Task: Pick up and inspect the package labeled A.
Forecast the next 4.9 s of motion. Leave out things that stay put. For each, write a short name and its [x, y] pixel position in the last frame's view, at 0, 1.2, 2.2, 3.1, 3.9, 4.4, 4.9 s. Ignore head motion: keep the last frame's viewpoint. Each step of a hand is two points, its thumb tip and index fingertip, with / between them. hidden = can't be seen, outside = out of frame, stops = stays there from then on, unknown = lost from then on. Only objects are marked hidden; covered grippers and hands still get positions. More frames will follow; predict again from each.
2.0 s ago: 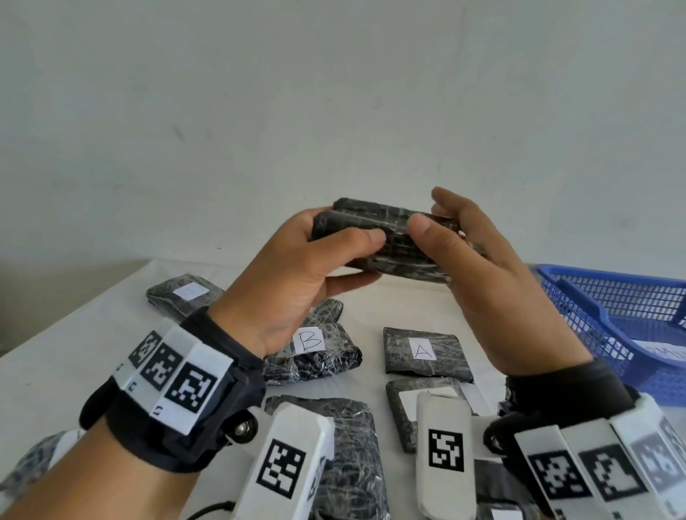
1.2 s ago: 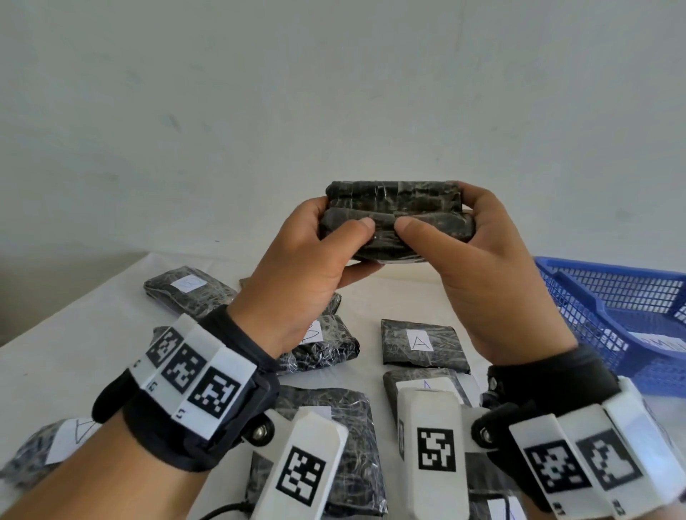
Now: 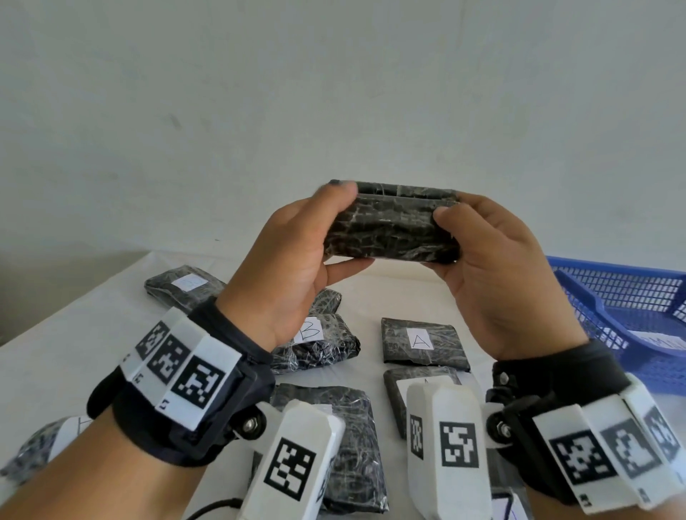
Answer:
black wrapped package with blue A label: [392, 222] [391, 215] [390, 217] [396, 246] [394, 222] [389, 219] [396, 233]
left hand: [349, 199]/[371, 212] [358, 212]/[374, 213] [349, 213]/[352, 204] [368, 230]/[367, 197] [370, 240]/[368, 201] [365, 229]/[364, 198] [377, 207]/[377, 209]
right hand: [440, 212]/[425, 202] [439, 209]/[413, 204] [423, 205]/[410, 212] [414, 221]/[423, 205] [405, 227]/[435, 188] [412, 232]/[422, 190] [407, 216]/[423, 205]

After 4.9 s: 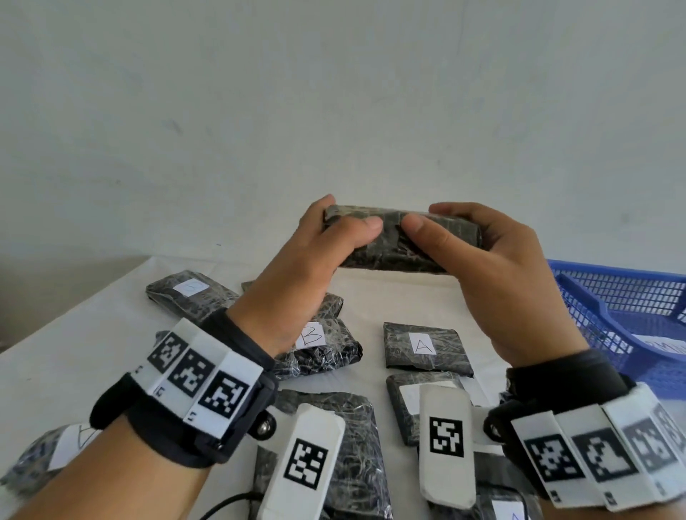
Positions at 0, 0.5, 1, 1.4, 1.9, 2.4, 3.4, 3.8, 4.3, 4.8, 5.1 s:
black wrapped package with blue A label: [399, 238] [395, 229] [404, 234] [380, 236] [392, 237] [404, 244] [403, 246] [395, 273] [404, 261] [395, 247] [392, 249]
left hand: [379, 213]/[379, 214] [373, 220]/[365, 216] [366, 214]/[374, 223] [387, 226]/[367, 260] [364, 239]/[387, 244] [392, 226]/[396, 257] [379, 245]/[379, 261] [380, 307]/[375, 224] [386, 275]/[381, 253] [376, 233]/[379, 241] [364, 249]/[379, 245]
right hand: [409, 221]/[425, 209] [411, 226]/[422, 204] [421, 221]/[425, 205] [373, 270]/[395, 205] [436, 225]/[400, 230] [424, 233]/[395, 245] [444, 243]/[420, 267] [442, 266]/[425, 272] [434, 249]/[434, 238] [429, 231]/[408, 223] [434, 237]/[415, 233]

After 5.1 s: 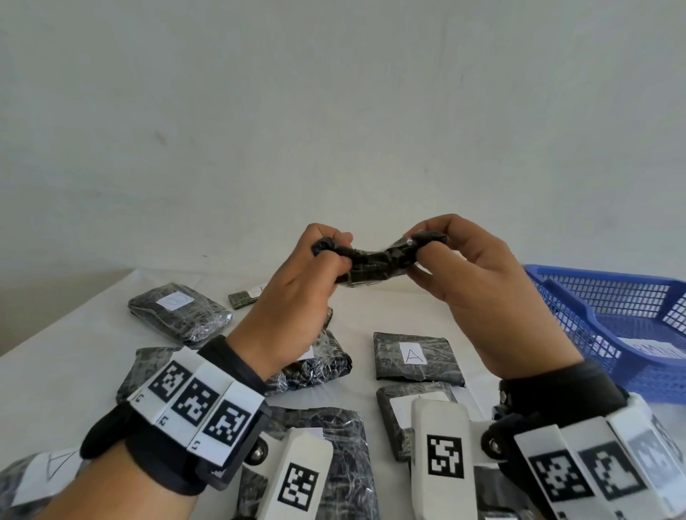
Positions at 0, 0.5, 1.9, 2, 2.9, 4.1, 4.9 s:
black wrapped package with blue A label: [377, 261] [381, 268] [394, 288] [405, 304] [505, 315] [605, 323] [622, 325]
left hand: [349, 261]/[364, 256] [361, 258]/[361, 255] [381, 277]/[368, 263] [389, 283]/[382, 271] [472, 275]/[467, 285] [571, 312]/[559, 281] [408, 291]/[386, 297]
right hand: [419, 248]/[400, 244] [396, 261]/[405, 260] [415, 288]/[424, 290] [417, 284]/[433, 277] [536, 289]/[547, 280] [626, 313]/[644, 308] [434, 340]/[460, 343]

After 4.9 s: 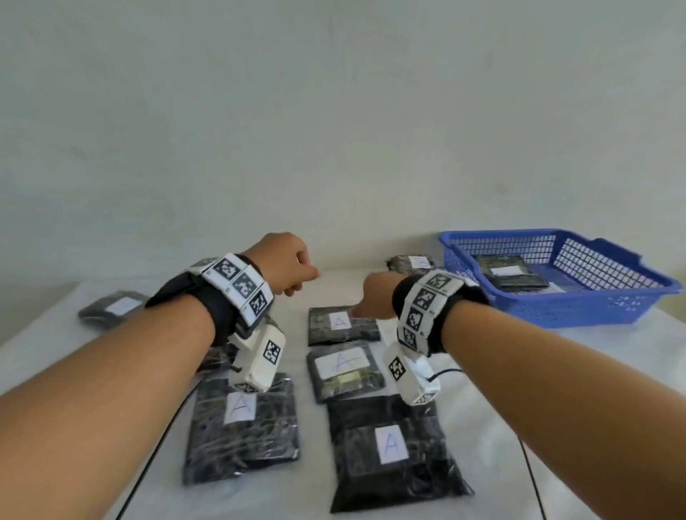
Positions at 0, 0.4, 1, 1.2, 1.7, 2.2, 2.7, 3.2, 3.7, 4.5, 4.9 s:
flat black wrapped package with black A label: [342, 324] [329, 316] [249, 251] [229, 251] [221, 268] [229, 268] [226, 265] [227, 273] [233, 275] [244, 268] [238, 268]
left hand: [320, 270]/[303, 277] [271, 298]/[257, 305] [239, 216]/[259, 229] [228, 212]/[253, 231] [239, 227]/[249, 251] [210, 213]/[224, 245] [226, 210]/[237, 251] [238, 228]/[248, 243] [242, 232]/[253, 244] [243, 235]/[267, 241] [249, 229]/[265, 238]
right hand: [348, 306]/[372, 306] [340, 316]/[369, 312] [311, 238]/[297, 231] [288, 214]/[280, 227] [256, 225]/[280, 235] [292, 209]/[306, 249] [306, 209]/[289, 209] [272, 221]/[291, 234] [266, 227]/[297, 232] [297, 218]/[298, 239] [261, 230]/[300, 232]

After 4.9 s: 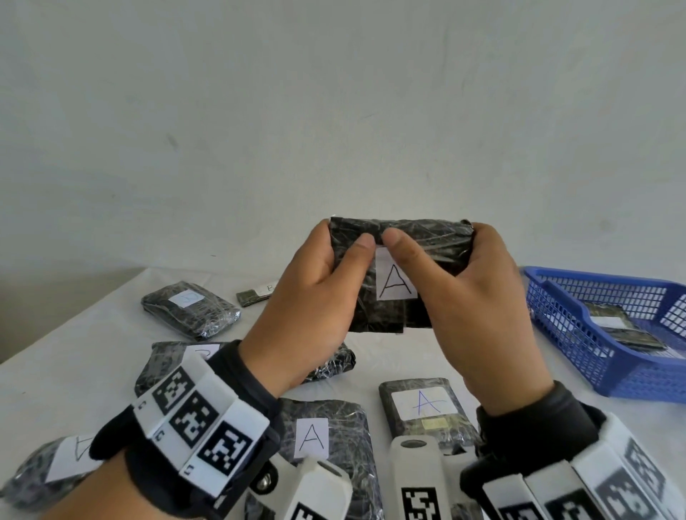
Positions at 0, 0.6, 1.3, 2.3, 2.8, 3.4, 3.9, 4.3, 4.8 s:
flat black wrapped package with black A label: [400, 273] [396, 250] [402, 253] [394, 242] [394, 233] [390, 227] [390, 228] [392, 228] [387, 224]
left hand: [375, 230]/[380, 244] [353, 235]/[366, 203] [370, 242]/[385, 203] [356, 247]/[345, 186] [378, 239]/[324, 164] [339, 243]/[330, 186] [364, 249]/[335, 183] [370, 245]/[315, 178] [353, 246]/[356, 196]
right hand: [393, 232]/[424, 242] [442, 218]/[465, 215] [399, 237]/[466, 221] [406, 236]/[443, 196] [388, 234]/[457, 188] [443, 238]/[457, 196] [419, 235]/[451, 188] [394, 240]/[429, 195] [448, 243]/[435, 194]

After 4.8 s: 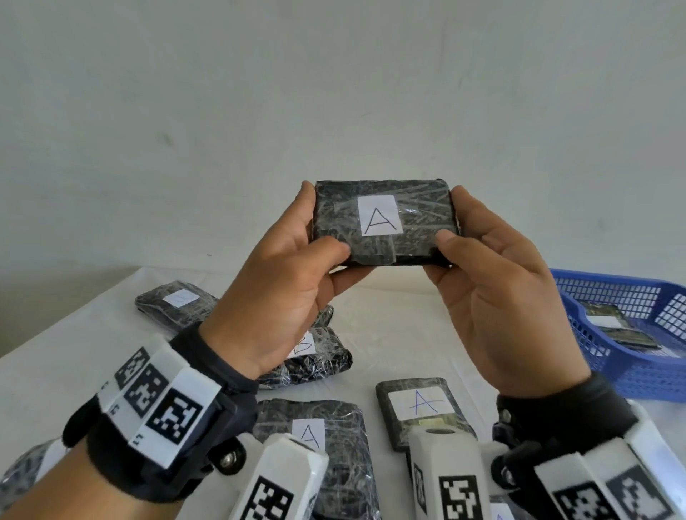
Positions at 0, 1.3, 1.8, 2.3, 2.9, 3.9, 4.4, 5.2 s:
flat black wrapped package with black A label: [384, 222] [395, 246] [392, 246] [386, 252] [393, 271] [392, 268] [391, 271] [385, 263]
left hand: [349, 244]/[352, 193] [371, 231]/[375, 237] [339, 222]/[373, 233] [323, 199]/[378, 224] [367, 222]/[377, 242] [341, 225]/[363, 246] [363, 233]/[371, 246] [356, 235]/[376, 243]
right hand: [445, 241]/[433, 192] [395, 231]/[415, 242] [449, 234]/[438, 254] [441, 222]/[406, 246] [418, 217]/[417, 247] [448, 214]/[428, 251] [401, 223]/[413, 242] [432, 217]/[442, 228]

